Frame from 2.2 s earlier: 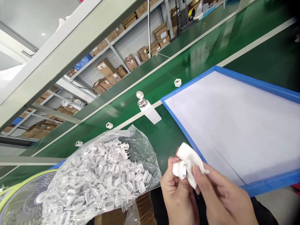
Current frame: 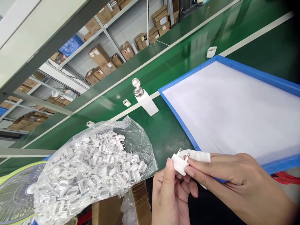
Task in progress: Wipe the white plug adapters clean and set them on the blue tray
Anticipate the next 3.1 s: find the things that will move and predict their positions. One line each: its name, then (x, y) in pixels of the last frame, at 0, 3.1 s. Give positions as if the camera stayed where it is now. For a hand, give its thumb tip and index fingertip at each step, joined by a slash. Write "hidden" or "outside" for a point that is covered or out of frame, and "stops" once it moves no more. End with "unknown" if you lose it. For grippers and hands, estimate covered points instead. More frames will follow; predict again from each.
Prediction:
left hand: (171, 157)/(185, 167) (128, 159)/(136, 157)
right hand: (190, 173)/(193, 192) (193, 149)/(193, 127)

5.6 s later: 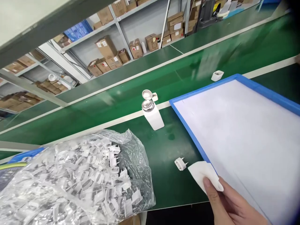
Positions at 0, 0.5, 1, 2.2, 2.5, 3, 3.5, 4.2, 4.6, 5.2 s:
white wiping cloth: hidden hidden (204, 171) (178, 162) (190, 176) (186, 193) (188, 202) (191, 212) (234, 185) (204, 218)
white plug adapter: (180, 164) (180, 164) (180, 164) (176, 168) (178, 183) (168, 179) (170, 170) (177, 174) (176, 184) (186, 189)

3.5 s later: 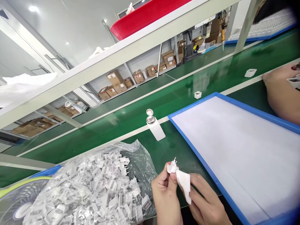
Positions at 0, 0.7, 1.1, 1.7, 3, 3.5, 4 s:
white wiping cloth: (184, 184) (184, 186) (212, 166) (192, 187) hidden hidden (216, 175)
white plug adapter: (172, 167) (177, 168) (174, 170) (181, 172) (204, 148) (209, 117) (209, 117)
left hand: (176, 168)/(176, 164) (183, 172)/(181, 166) (179, 171)/(176, 164) (186, 175)/(182, 168) (210, 154)/(198, 140) (136, 174)/(141, 164) (128, 160)/(130, 155)
right hand: (191, 191)/(176, 182) (193, 191)/(177, 183) (209, 174)/(204, 173) (194, 196)/(182, 192) unknown

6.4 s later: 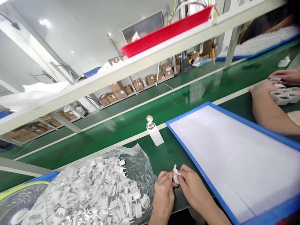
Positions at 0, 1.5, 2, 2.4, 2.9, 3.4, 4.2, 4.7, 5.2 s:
white wiping cloth: (176, 173) hidden hidden (174, 196) (188, 178) (223, 172) (217, 178) (235, 176) (209, 173)
white plug adapter: (175, 178) (151, 211) (147, 209) (152, 201) (172, 183) (187, 166) (184, 169) (202, 150) (170, 129)
left hand: (170, 180)/(181, 175) (166, 207)/(170, 197) (157, 201)/(169, 200) (157, 193)/(165, 196) (182, 181)/(185, 178) (186, 164)/(194, 165) (185, 170)/(187, 163) (207, 154)/(199, 140) (134, 181)/(139, 170)

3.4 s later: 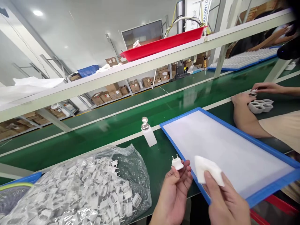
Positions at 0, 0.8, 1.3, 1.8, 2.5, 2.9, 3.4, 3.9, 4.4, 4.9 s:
white wiping cloth: (208, 170) (203, 175) (217, 173) (196, 171) (170, 168) (173, 168) (175, 170) (164, 171) (175, 193) (183, 167)
white plug adapter: (177, 164) (174, 166) (191, 150) (164, 131) stops
white plug adapter: hidden hidden hidden hidden (113, 175) (157, 168) (165, 169) stops
left hand: (177, 163)/(183, 164) (175, 168)/(178, 162) (195, 155)/(189, 142) (126, 181)/(132, 171) (124, 182)/(127, 179) (149, 176)/(158, 169) (170, 185)/(174, 174) (158, 171)/(160, 169) (163, 179)/(165, 181) (156, 149)/(144, 143)
right hand: (202, 175)/(201, 169) (195, 180)/(191, 172) (207, 183)/(209, 175) unknown

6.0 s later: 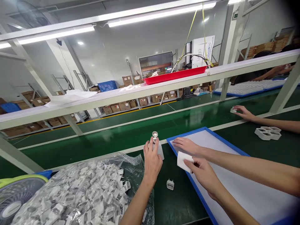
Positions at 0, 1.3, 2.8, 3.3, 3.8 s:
white wiping cloth: (185, 162) (184, 160) (175, 149) (174, 150) (173, 150)
right hand: (183, 159)/(191, 170) (180, 156)/(185, 166) (176, 141)/(172, 141) stops

